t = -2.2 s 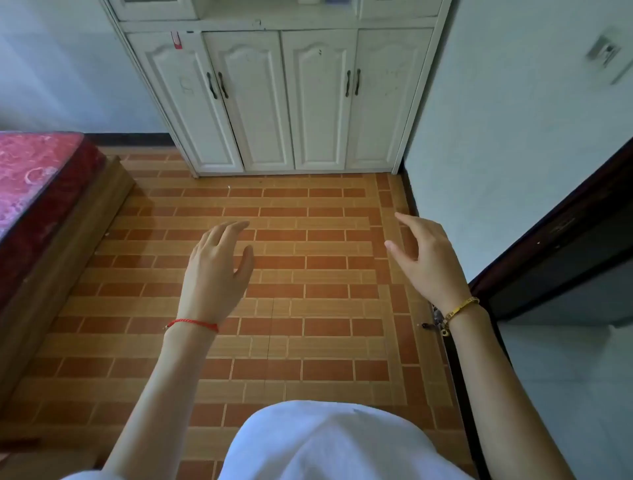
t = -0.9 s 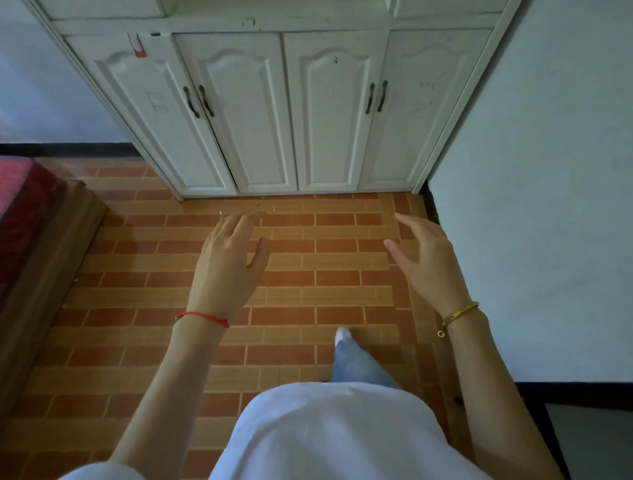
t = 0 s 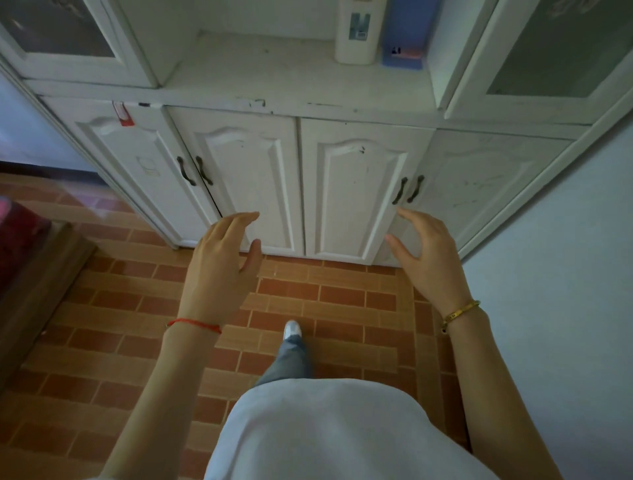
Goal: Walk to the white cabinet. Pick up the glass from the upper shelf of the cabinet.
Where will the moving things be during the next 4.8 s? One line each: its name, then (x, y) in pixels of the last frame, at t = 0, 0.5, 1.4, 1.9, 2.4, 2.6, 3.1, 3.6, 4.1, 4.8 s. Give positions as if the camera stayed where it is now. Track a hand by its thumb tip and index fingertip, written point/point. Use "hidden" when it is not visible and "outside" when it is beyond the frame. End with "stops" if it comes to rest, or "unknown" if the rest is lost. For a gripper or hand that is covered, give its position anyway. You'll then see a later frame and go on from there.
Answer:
left hand: (256, 243)/(255, 215) (261, 116)/(261, 97) outside outside unknown
right hand: (388, 236)/(398, 211) (352, 118)/(362, 101) outside outside unknown

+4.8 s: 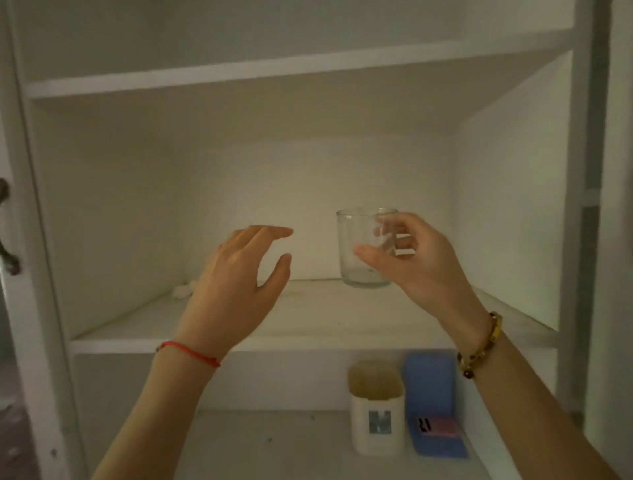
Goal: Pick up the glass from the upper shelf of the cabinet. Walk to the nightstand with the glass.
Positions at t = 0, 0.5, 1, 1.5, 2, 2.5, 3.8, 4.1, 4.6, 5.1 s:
clear glass mug: (367, 247) (357, 403) outside outside outside outside hidden hidden hidden hidden
left hand: (288, 257)/(293, 234) (261, 413)/(265, 379) outside outside outside outside unknown
right hand: (357, 246)/(373, 218) (347, 409)/(364, 362) outside outside outside outside unknown

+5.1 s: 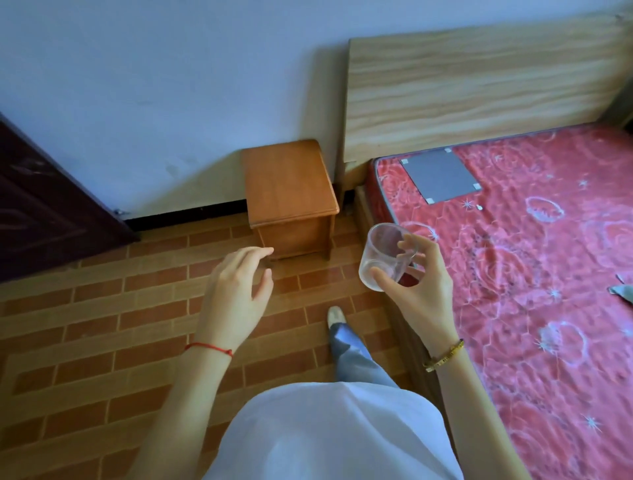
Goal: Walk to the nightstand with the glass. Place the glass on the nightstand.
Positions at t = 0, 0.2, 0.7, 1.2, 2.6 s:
clear glass mug: (385, 257) (374, 194) (336, 113) (302, 101) (285, 141)
left hand: (267, 272)/(269, 253) (273, 216)/(273, 200) (265, 135)/(264, 125) (250, 129)/(250, 122) (266, 177)/(260, 171)
right hand: (373, 269)/(403, 236) (364, 205)/(388, 176) (330, 122)/(345, 98) (295, 104)/(311, 93) (281, 147)/(290, 136)

